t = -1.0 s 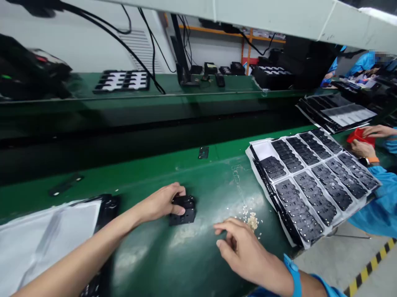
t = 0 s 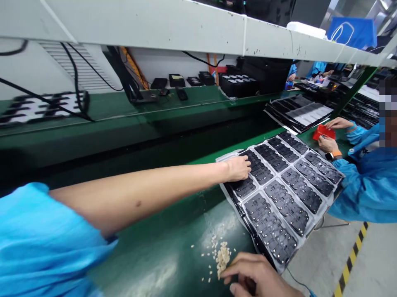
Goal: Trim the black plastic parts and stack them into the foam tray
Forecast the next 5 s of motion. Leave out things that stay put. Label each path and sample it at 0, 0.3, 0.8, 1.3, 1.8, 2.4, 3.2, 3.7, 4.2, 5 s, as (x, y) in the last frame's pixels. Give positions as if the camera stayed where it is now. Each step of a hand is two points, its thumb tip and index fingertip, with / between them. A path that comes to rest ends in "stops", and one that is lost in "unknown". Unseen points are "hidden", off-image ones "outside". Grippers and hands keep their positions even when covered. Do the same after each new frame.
stack of black plastic parts: (244, 165) (236, 170) (236, 168) (239, 166) (236, 166) (233, 164) (231, 162) (234, 163) (230, 165) (230, 165)
black plastic part: (179, 170) (179, 170) (179, 170) (179, 170) (179, 170) hidden hidden hidden (199, 150) (207, 162)
left hand: (248, 179)/(248, 178) (235, 167)/(240, 167) (236, 172)/(235, 164) (237, 166)/(236, 159) (235, 167)/(234, 160) (231, 165)/(230, 161) (228, 162)/(226, 159) (231, 164)/(228, 160) (212, 160)/(207, 155) (209, 168)/(206, 163)
right hand: (236, 295)/(217, 285) (236, 289)/(218, 281) (247, 251)/(232, 251) (246, 172)/(240, 164) (238, 171)/(238, 168) (236, 165)/(236, 164) (235, 165)/(235, 162) (242, 160)/(240, 161) (262, 187)/(258, 191) (228, 165)/(227, 161)

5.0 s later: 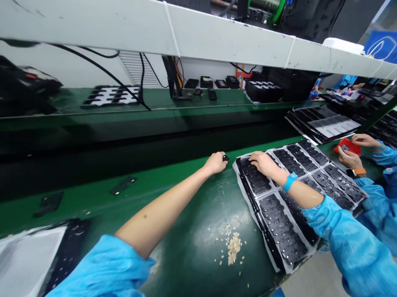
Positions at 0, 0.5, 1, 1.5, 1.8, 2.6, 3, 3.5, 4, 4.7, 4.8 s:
black plastic part: (225, 158) (221, 160) (245, 166) (244, 159) (243, 159) outside outside outside outside (133, 292) (131, 286)
black plastic part: hidden hidden hidden hidden hidden (240, 280) (194, 285) outside outside (168, 276) (163, 273)
left hand: (229, 163)/(227, 159) (228, 164)/(226, 161) (249, 171)/(247, 166) (246, 164)/(244, 159) (248, 159)/(246, 157) (218, 262)/(227, 258) (167, 291)/(169, 290) outside outside (153, 282)/(146, 285) (143, 284)/(133, 290)
right hand: (247, 163)/(246, 159) (248, 159)/(248, 156) (247, 155)/(247, 150) (255, 145)/(256, 145) (274, 152)/(272, 156) (262, 264)/(258, 264) (213, 266)/(206, 264) (181, 266)/(173, 269) (171, 272)/(164, 275) (171, 251)/(158, 263) (166, 253)/(151, 268)

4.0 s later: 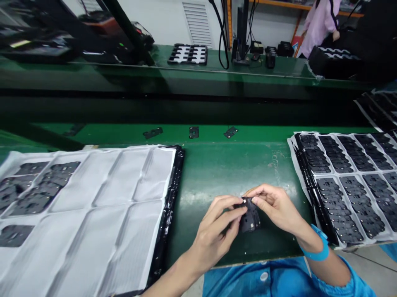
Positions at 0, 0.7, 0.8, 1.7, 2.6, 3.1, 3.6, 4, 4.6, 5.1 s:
black plastic part: (246, 211) (231, 200) (223, 197) (267, 188) (273, 193) (279, 196) (276, 200) (280, 197) stops
black plastic part: (251, 219) (242, 202) (236, 199) (238, 192) stops
left hand: (235, 216)/(247, 211) (235, 201)/(226, 201) (229, 199)/(218, 200) (271, 190)/(262, 204) (273, 196)/(271, 208) (272, 192)/(272, 209) (264, 192)/(263, 208) (272, 194)/(270, 209) (268, 192)/(267, 207) (267, 196)/(268, 207)
right hand: (251, 199)/(246, 199) (241, 187)/(233, 191) (236, 187)/(228, 192) (282, 185)/(267, 191) (281, 192)/(272, 194) (286, 195)/(277, 200) (283, 198)/(278, 211) (287, 194)/(283, 204) (287, 196)/(284, 208) (285, 194)/(281, 204)

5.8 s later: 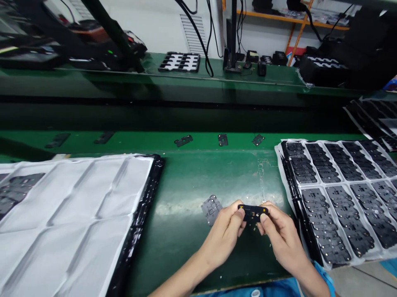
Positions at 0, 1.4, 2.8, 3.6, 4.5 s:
black plastic part: (253, 213) (250, 218) (243, 228) (238, 235) (225, 235)
left hand: (244, 205)/(242, 225) (243, 211)/(239, 231) (234, 221)/(232, 246) (229, 233)/(226, 254) (215, 230)/(213, 249)
right hand: (261, 213)/(260, 231) (258, 218)/(258, 235) (252, 221)/(244, 224) (244, 221)/(239, 229) (230, 235)/(228, 229)

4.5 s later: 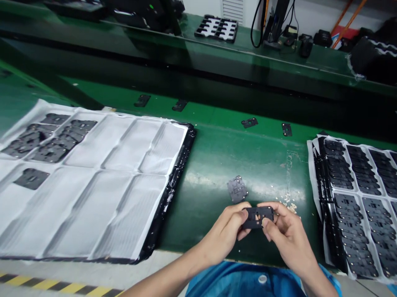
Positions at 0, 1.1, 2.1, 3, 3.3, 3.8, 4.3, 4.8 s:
black plastic part: (257, 217) (247, 215) (234, 180) (240, 181) stops
black plastic part: (249, 123) (249, 123) (249, 123) (300, 189) (308, 212) (306, 211) (306, 208) (304, 208)
left hand: (248, 209)/(245, 226) (240, 208)/(233, 229) (235, 166)/(234, 162) (291, 192)/(281, 197) (288, 210)/(277, 220) (285, 211)/(274, 221) (286, 209)/(278, 218) (286, 208)/(278, 217)
right hand: (261, 218)/(256, 211) (255, 232)/(247, 207) (254, 197)/(247, 180) (299, 189)/(289, 176) (302, 203)/(286, 198) (298, 201)/(285, 204) (298, 203)/(286, 201) (293, 208)/(285, 202)

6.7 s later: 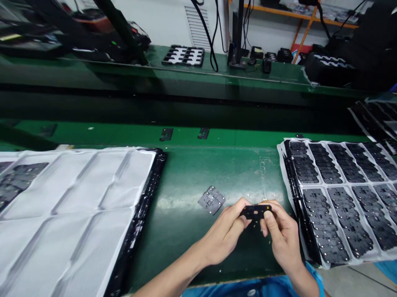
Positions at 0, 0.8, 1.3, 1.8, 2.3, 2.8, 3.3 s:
black plastic part: (256, 212) (254, 206) (251, 210) (249, 213) (249, 217) (250, 220) (249, 225)
left hand: (246, 215)/(249, 226) (249, 202)/(256, 202) (244, 203)/(253, 206) (242, 204)/(251, 209) (240, 208)/(247, 214) (243, 214)/(253, 219) (242, 220)/(253, 222)
right hand: (267, 211)/(257, 211) (264, 211)/(262, 200) (261, 215)/(259, 203) (259, 218)/(255, 203) (260, 217)/(254, 214) (263, 214)/(258, 219) (262, 216)/(259, 225)

